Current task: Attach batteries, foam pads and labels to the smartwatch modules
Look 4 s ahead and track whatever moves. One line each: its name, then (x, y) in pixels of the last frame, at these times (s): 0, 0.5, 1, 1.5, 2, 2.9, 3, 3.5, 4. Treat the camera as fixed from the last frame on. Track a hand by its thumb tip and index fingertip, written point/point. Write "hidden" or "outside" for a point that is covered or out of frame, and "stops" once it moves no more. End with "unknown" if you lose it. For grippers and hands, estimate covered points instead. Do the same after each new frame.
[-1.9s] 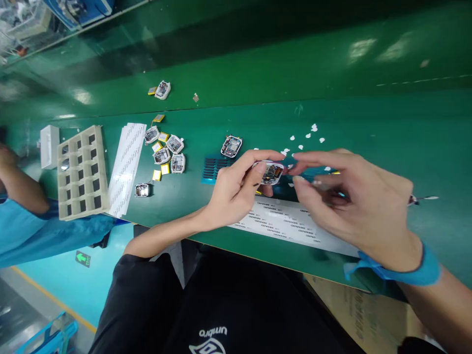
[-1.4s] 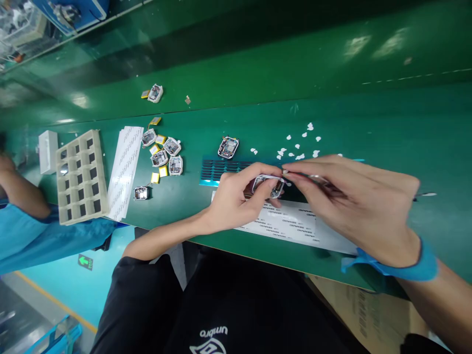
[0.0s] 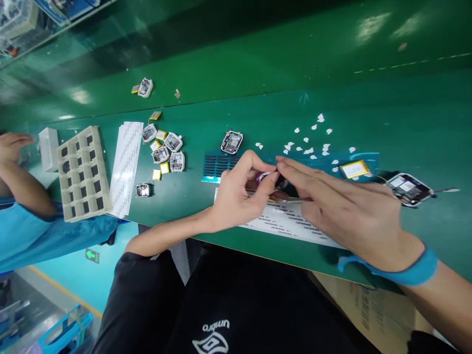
pink smartwatch module with battery: (269, 180) (276, 177) (290, 196) (291, 191) (292, 183) (303, 193) (302, 193) (300, 192) (232, 124)
metal tweezers: (291, 201) (333, 161) (427, 229) (409, 237) (405, 225) (394, 197) (395, 198) (396, 198) (377, 128)
left hand: (351, 176)/(334, 176) (361, 186)/(352, 171) (369, 217)/(374, 213) (370, 217)/(373, 214) (369, 206)/(387, 196) (374, 223)/(400, 202) (373, 222)/(400, 202) (374, 215)/(394, 198) (307, 132)/(316, 134)
right hand: (370, 181)/(337, 168) (354, 172)/(354, 179) outside/(447, 238) (463, 243)/(433, 239) unknown

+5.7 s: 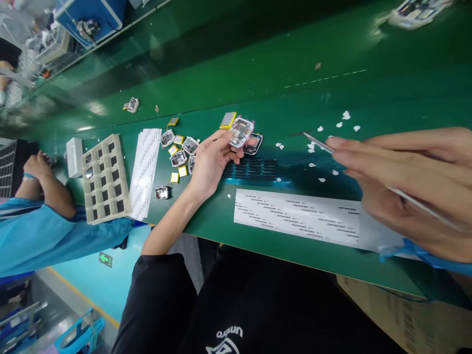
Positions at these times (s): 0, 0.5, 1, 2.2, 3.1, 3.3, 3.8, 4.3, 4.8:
pink smartwatch module with battery: (240, 132) (266, 151) (273, 153) (271, 147) (267, 153) (269, 159) (243, 153) (172, 99) (172, 99)
metal tweezers: (380, 183) (340, 220) (325, 226) (317, 213) (317, 204) (339, 217) (298, 198) (269, 216) (269, 203)
black foam pad: (295, 135) (271, 165) (275, 168) (271, 164) (270, 168) hidden hidden hidden hidden
left hand: (301, 130)/(302, 140) (337, 152)/(321, 156) (334, 156)/(324, 157) (342, 147)/(320, 160) (336, 153)/(322, 163) (337, 158)/(325, 166) (331, 149)/(319, 157) (306, 60)/(306, 56) (409, 27)/(387, 23)
right hand: (428, 175)/(417, 160) (386, 214)/(363, 187) (371, 215)/(342, 199) (361, 210)/(342, 191) (382, 211)/(359, 186) (382, 212)/(361, 191) (375, 193)/(359, 179) (361, 197)/(349, 191) (368, 192)/(349, 183)

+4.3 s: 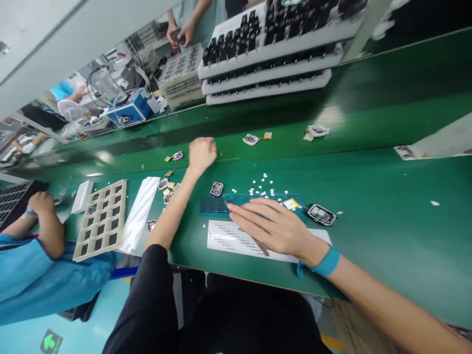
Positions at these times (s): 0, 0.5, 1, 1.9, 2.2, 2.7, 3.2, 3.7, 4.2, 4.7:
white smartwatch module with battery: (251, 140) (251, 140) (272, 140) (261, 210) (262, 207) (264, 213) (263, 210) (264, 215) (268, 212) (276, 228)
metal tweezers: (249, 233) (250, 223) (263, 227) (285, 234) (285, 235) (308, 222) (303, 208) (278, 232) (303, 201) (324, 213)
left hand: (280, 144)/(281, 142) (330, 136)/(321, 132) (343, 134)/(343, 133) (313, 201)/(311, 199) (310, 199)/(308, 198) (316, 206)/(316, 202) (316, 204)/(313, 199) (312, 211)/(309, 208) (320, 218)/(316, 209) (336, 248)/(343, 241)
right hand: (307, 221)/(297, 216) (309, 217)/(298, 212) (318, 212)/(308, 211) (317, 210)/(311, 202) (316, 211)/(309, 205) (321, 206)/(316, 202) (328, 197)/(320, 186) (322, 214)/(307, 198) (312, 207)/(317, 211) unknown

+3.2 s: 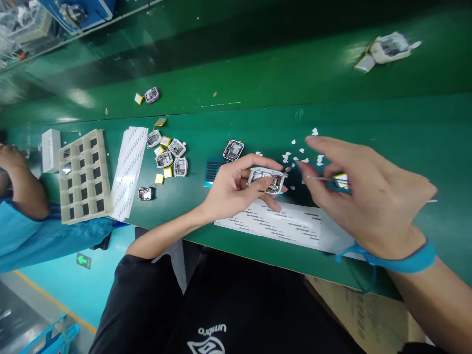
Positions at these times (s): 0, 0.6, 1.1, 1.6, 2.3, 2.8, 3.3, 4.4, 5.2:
white smartwatch module with battery: (266, 180) (268, 185) (276, 184) (285, 203) (288, 204) (301, 195) (305, 196) (235, 132) (251, 184)
metal tweezers: (324, 180) (288, 212) (330, 172) (358, 189) (396, 212) (404, 206) (394, 205) hidden hidden
small white label: hidden hidden hidden hidden (310, 195) (302, 194) (294, 194) hidden hidden
left hand: (355, 181)/(347, 170) (340, 186)/(336, 182) (353, 199)/(349, 185) (359, 230)/(368, 220) (358, 225)/(370, 219) (368, 218)/(383, 194) (367, 221)/(382, 195) (299, 149)/(312, 137) (308, 182)/(315, 182)
right hand: (369, 165)/(365, 149) (351, 188)/(340, 168) (348, 185)/(348, 187) unknown

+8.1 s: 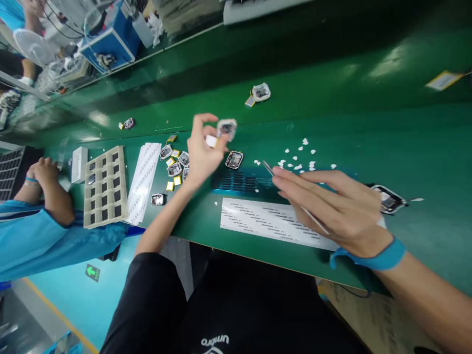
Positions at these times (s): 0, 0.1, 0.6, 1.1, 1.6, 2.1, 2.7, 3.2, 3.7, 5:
white smartwatch module with battery: (226, 129) (199, 115) stops
white smartwatch module with battery: (260, 92) (260, 92) (239, 104) (274, 182) (274, 189) (271, 185) (305, 142) (283, 155) (263, 176) (285, 176)
metal tweezers: (296, 200) (285, 200) (290, 202) (318, 195) (309, 205) (312, 189) hidden hidden (297, 188) (318, 164)
left hand: (293, 132)/(284, 121) (275, 122)/(273, 112) (321, 100)/(323, 95) (347, 178)/(340, 170) (339, 185)/(346, 181) (343, 182)/(343, 183) (343, 179)/(329, 181) (351, 182)/(330, 180) (335, 182)/(332, 179) (352, 194)/(343, 179)
right hand: (352, 188)/(343, 175) (349, 189)/(338, 179) (355, 188)/(343, 178) (349, 181)/(357, 169) (347, 187)/(345, 187) (353, 183)/(347, 179) (339, 188)/(325, 175) (353, 182)/(335, 175) (350, 184)/(349, 179) (340, 187)/(351, 188)

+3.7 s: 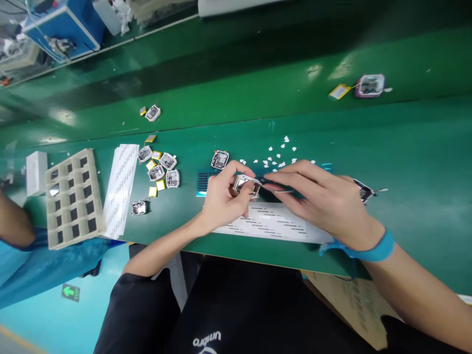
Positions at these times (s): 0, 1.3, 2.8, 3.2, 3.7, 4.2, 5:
white smartwatch module with battery: (247, 186) (273, 187) (286, 194) (289, 197) (290, 197) (240, 172) (244, 203)
metal tweezers: (284, 191) (304, 166) (381, 198) (366, 198) (365, 200) (348, 178) (278, 177)
small white label: hidden hidden (292, 194) (278, 195) (279, 195) hidden hidden
left hand: (321, 183)/(318, 179) (339, 195)/(329, 180) (348, 210)/(361, 193) (352, 215)/(363, 192) (349, 214)/(363, 193) (287, 147)/(298, 135) (305, 200)/(310, 195)
right hand: (335, 184)/(334, 179) (328, 189)/(337, 188) (439, 203)/(397, 206) (408, 195)/(381, 203) (397, 190)/(372, 203) (346, 188)/(350, 185) (330, 186)/(317, 184)

